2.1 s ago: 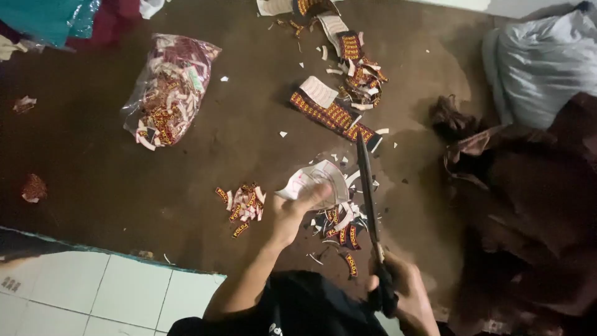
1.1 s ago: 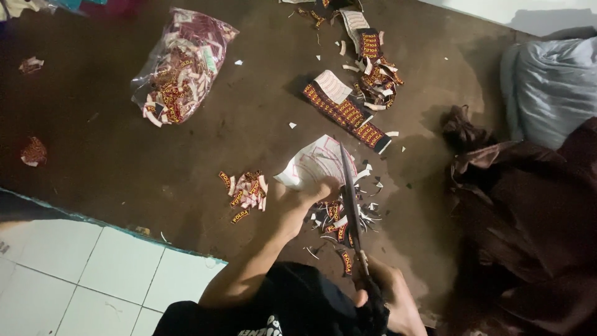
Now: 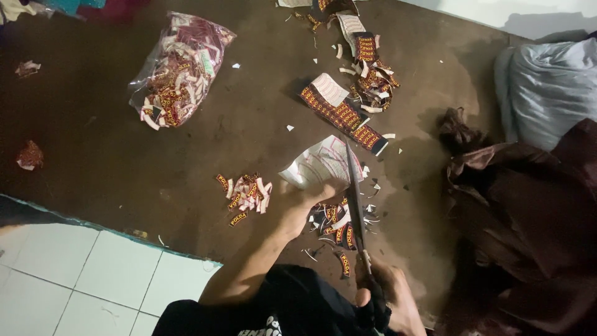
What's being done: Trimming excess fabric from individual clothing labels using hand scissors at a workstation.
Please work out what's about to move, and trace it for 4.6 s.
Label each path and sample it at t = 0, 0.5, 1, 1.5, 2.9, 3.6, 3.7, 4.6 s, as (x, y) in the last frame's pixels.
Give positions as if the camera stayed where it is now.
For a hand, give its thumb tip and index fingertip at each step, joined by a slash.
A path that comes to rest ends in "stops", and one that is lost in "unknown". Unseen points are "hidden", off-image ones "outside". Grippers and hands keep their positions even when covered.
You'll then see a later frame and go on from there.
large black-handled scissors: (360, 243) (367, 246) (366, 243) (369, 245) (370, 246) (367, 242) (369, 243) (370, 232)
white-backed piece of label fabric: (322, 165) (323, 168) (331, 181) (331, 183) (329, 189) (333, 193) (334, 194) (339, 189)
left hand: (335, 187)/(330, 171) (333, 190)/(327, 164) (336, 198)/(333, 179) (340, 198)/(343, 183) (337, 195)/(348, 186) (348, 195)/(359, 184) (338, 199)/(344, 184) (344, 189)/(348, 176)
right hand: (358, 290)/(364, 291) (357, 285)/(372, 293) (364, 292)/(370, 290) (359, 285)/(372, 293) (361, 287)/(376, 292) (362, 285)/(371, 287) (361, 285)/(373, 287) (370, 281)/(376, 277)

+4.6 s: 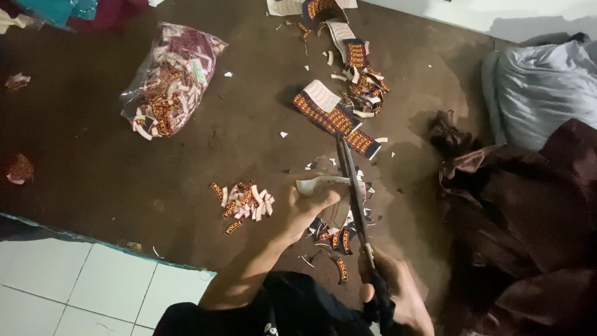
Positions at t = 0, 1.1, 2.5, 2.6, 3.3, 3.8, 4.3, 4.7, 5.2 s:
large black-handled scissors: (364, 238) (362, 253) (349, 251) (348, 252) (354, 257) (353, 250) (357, 254) (362, 258) (358, 249)
white-backed piece of label fabric: (332, 196) (315, 176) (314, 183) (314, 182) (315, 186) (317, 191) (322, 192) (323, 196) (322, 201)
left hand: (337, 196)/(342, 182) (326, 186)/(327, 182) (330, 192)/(326, 182) (329, 193)/(326, 187) (326, 201)/(325, 196) (331, 201)/(329, 198) (334, 205)/(320, 215) (331, 200)/(306, 215) (325, 211)/(291, 205)
right hand: (366, 287)/(372, 283) (363, 294)/(359, 290) (347, 294)/(356, 293) (348, 293)/(353, 294) (348, 296)/(364, 299) (358, 296)/(358, 295) (350, 293)/(359, 293) (363, 301)/(372, 301) (362, 298)/(362, 290)

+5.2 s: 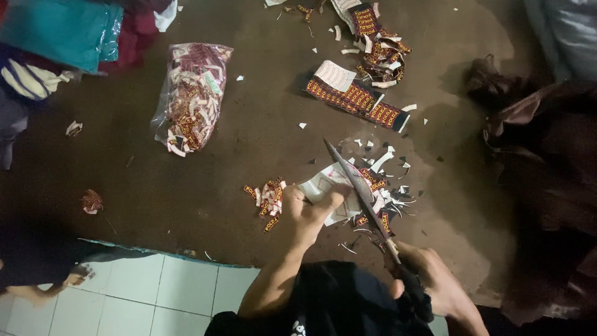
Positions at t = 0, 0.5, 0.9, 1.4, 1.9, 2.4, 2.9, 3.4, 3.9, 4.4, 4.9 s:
large black-handled scissors: (384, 234) (391, 238) (390, 240) (387, 238) (394, 231) (402, 219) (376, 241) (370, 239) (372, 238) (373, 236) (377, 236)
white-backed piece of label fabric: (334, 191) (332, 196) (332, 198) (333, 204) (340, 204) (318, 165) (312, 162) (313, 165) stops
left hand: (339, 201)/(304, 200) (341, 196)/(307, 218) (336, 189)/(322, 206) (339, 197)/(337, 205) (345, 204)/(343, 206) (326, 182)/(323, 171) (322, 176)/(317, 178) (328, 183)/(320, 171) (329, 189)/(321, 169) (324, 189)/(323, 170) (326, 188)/(327, 173)
right hand: (391, 287)/(397, 275) (396, 280)/(408, 278) (392, 286)/(414, 284) (388, 281)/(396, 283) (387, 265)/(406, 275) (391, 256)/(400, 269) (386, 290)/(392, 284) (373, 287)/(384, 283) (379, 289)/(387, 280) (378, 282)/(385, 277) (375, 277)/(391, 278)

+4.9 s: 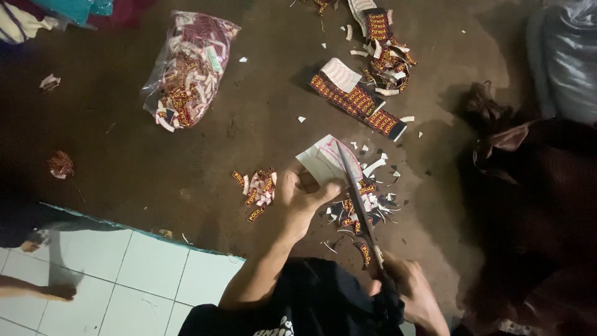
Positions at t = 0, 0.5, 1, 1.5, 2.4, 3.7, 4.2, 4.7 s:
large black-handled scissors: (371, 240) (372, 240) (376, 241) (378, 244) (377, 241) (381, 238) (384, 241) (390, 234)
white-backed piece of label fabric: (328, 162) (331, 173) (331, 176) (334, 190) (338, 190) (341, 201) stops
left hand: (339, 186)/(337, 171) (342, 188)/(324, 209) (337, 193)/(338, 197) (334, 195)/(327, 203) (345, 191)/(347, 198) (337, 201)/(339, 200) (336, 202)/(330, 207) (346, 191)/(350, 189)
right hand: (366, 279)/(378, 282) (371, 286)/(387, 283) (373, 281)/(384, 283) (378, 291)/(395, 290) (380, 293)/(391, 289) (378, 286)/(390, 286) (376, 284)/(397, 286) (386, 278)/(398, 285)

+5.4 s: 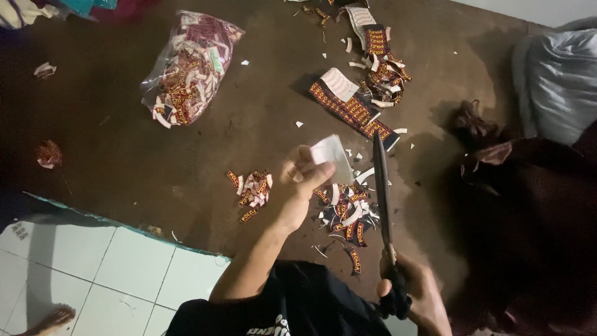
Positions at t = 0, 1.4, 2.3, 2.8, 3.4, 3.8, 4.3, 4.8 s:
large black-handled scissors: (387, 236) (370, 243) (370, 242) (371, 242) (371, 242) (367, 242) (364, 246) (368, 237)
white-backed piece of label fabric: (331, 160) (328, 174) (329, 174) (331, 172) (332, 171) (334, 163) (335, 158) (344, 176)
left hand: (331, 168)/(322, 166) (334, 192)/(340, 182) (338, 191)/(340, 187) (339, 191)/(344, 185) (341, 189)/(338, 173) (335, 180)/(331, 154) (326, 173)/(322, 144) (342, 193)/(340, 194)
right hand: (380, 281)/(387, 285) (373, 296)/(382, 288) (375, 295)/(379, 287) (369, 292)/(377, 290) (362, 282)/(376, 287) (361, 284)/(376, 290) (372, 296)/(377, 297) (365, 283)/(371, 284)

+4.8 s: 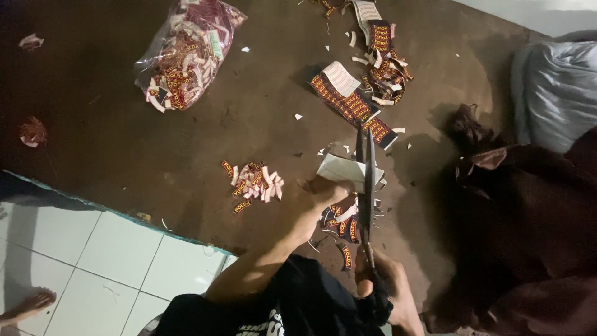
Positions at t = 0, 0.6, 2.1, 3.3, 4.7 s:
white-backed piece of label fabric: (348, 173) (312, 152) (368, 159) (377, 160) (376, 162)
left hand: (345, 189)/(342, 190) (324, 164)/(315, 159) (346, 182)/(348, 155) (358, 184)/(334, 166) (359, 188)/(336, 172)
right hand: (363, 282)/(366, 282) (377, 298)/(376, 295) (364, 283)/(364, 278) (376, 288)/(377, 285) (374, 285)/(377, 279)

